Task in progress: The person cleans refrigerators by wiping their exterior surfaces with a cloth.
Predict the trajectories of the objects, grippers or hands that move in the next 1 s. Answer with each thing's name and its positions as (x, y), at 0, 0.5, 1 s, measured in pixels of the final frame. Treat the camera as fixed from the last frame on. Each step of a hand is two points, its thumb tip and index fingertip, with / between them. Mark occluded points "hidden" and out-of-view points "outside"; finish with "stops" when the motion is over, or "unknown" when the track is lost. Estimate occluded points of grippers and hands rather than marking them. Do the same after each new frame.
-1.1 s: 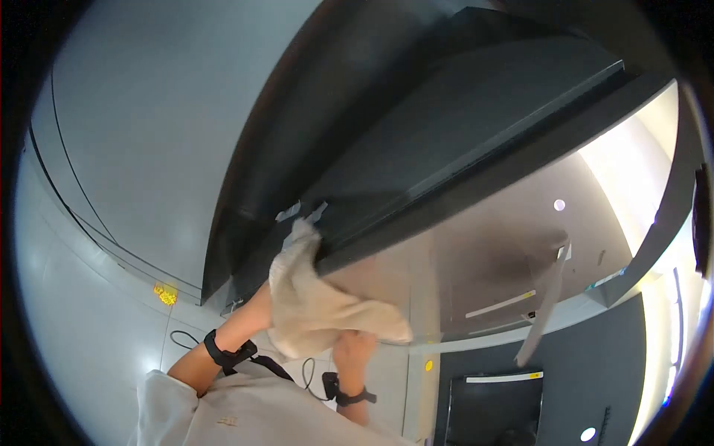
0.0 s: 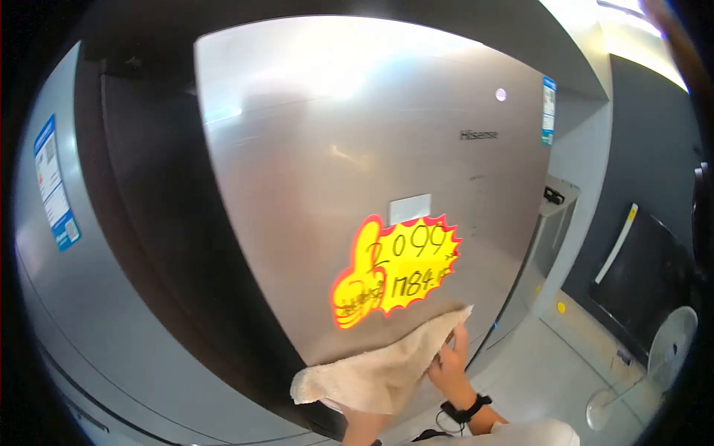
beige cleaning cloth: (379, 374) (403, 347) (479, 298)
left hand: (384, 373)/(362, 355) (418, 374)/(400, 357) (473, 333)/(472, 315)
right hand: (427, 351)/(433, 329) (450, 340)/(456, 315) (519, 271)/(517, 254)

